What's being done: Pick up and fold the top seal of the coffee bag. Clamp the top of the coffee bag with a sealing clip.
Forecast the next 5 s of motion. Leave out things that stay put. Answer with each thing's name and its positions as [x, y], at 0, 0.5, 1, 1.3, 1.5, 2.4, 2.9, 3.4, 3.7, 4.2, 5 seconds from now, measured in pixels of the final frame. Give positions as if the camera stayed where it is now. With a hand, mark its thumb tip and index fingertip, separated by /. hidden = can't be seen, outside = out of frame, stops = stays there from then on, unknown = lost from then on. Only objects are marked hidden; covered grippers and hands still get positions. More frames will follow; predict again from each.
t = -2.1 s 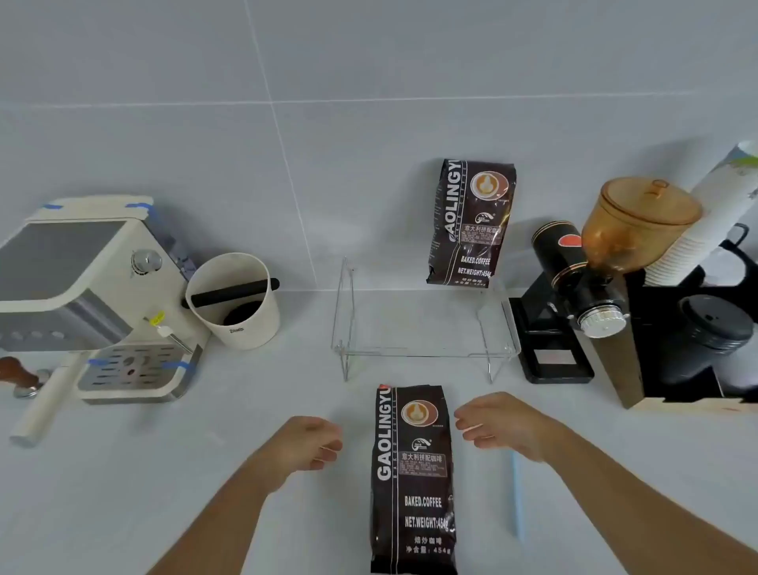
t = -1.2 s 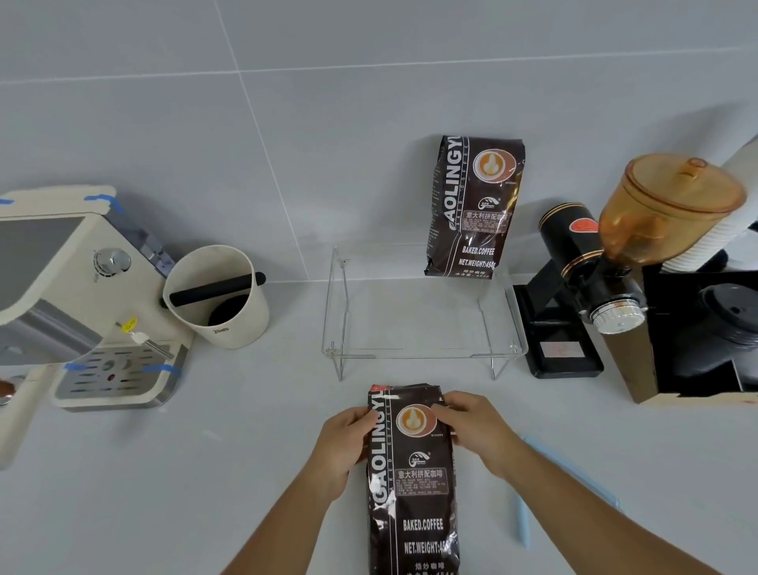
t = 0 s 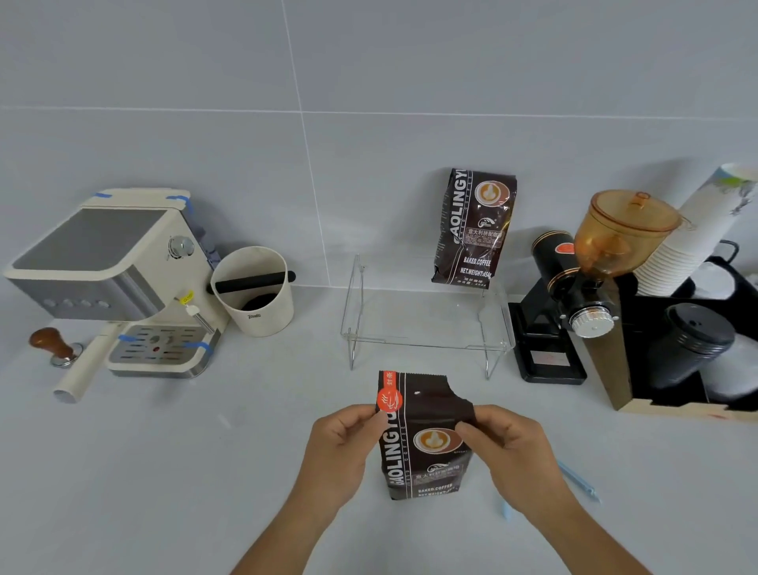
dark brown coffee bag: [424, 441] [423, 438] [424, 445] [424, 453] [426, 456] [429, 464] [434, 459] [435, 458] [431, 454] [430, 445] [425, 456]
light blue sealing clip: [566, 477] [566, 477] [566, 477] [566, 477] [566, 477] [566, 477] [566, 477] [526, 459] [521, 459] [500, 393] [422, 423]
left hand: [383, 417]/[397, 414] [379, 389]/[389, 400] [393, 406]/[384, 356] [396, 403]/[400, 394] [394, 408]/[398, 412] [400, 428]/[408, 422] [401, 427]/[410, 427] [391, 434]/[400, 426] [383, 426]/[398, 416] [390, 410]/[396, 383] [380, 423]/[390, 391]
right hand: [461, 427]/[451, 421] [455, 390]/[462, 379] [447, 405]/[434, 384] [440, 403]/[433, 400] [444, 405]/[440, 408] [448, 429]/[434, 422] [504, 426]/[493, 410] [568, 472]/[562, 470] [574, 469]/[566, 473] [535, 394]/[518, 383] [439, 385]/[424, 383]

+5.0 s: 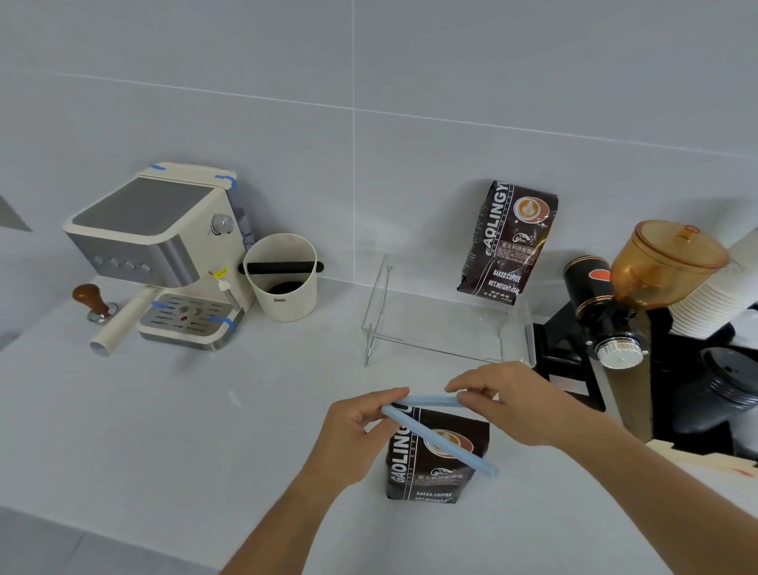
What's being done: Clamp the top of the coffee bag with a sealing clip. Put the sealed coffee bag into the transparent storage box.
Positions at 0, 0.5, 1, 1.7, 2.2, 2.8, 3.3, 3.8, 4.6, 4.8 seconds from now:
dark brown coffee bag: [434, 458] [437, 459] [437, 464] [437, 459] [433, 458] [429, 450] [439, 372] [449, 247] [431, 233] [428, 236]
light blue sealing clip: [436, 423] [443, 422] [457, 422] [454, 421] [442, 422] [436, 407] [457, 320] [475, 171] [442, 181] [438, 184]
left hand: [392, 419]/[407, 388] [399, 424]/[411, 390] [437, 417]/[436, 402] [434, 415]/[433, 401] [403, 444]/[408, 412] [395, 471]/[399, 436] [399, 395]/[403, 359] [406, 271]/[419, 240] [404, 244]/[415, 221] [403, 247]/[411, 226]
right hand: [456, 390]/[441, 386] [464, 455]/[454, 391] [471, 429]/[459, 400] [478, 424]/[469, 418] [464, 469]/[456, 412] [457, 468]/[454, 429] [469, 400]/[465, 366] [472, 278]/[478, 245] [444, 254]/[447, 227] [442, 259]/[444, 231]

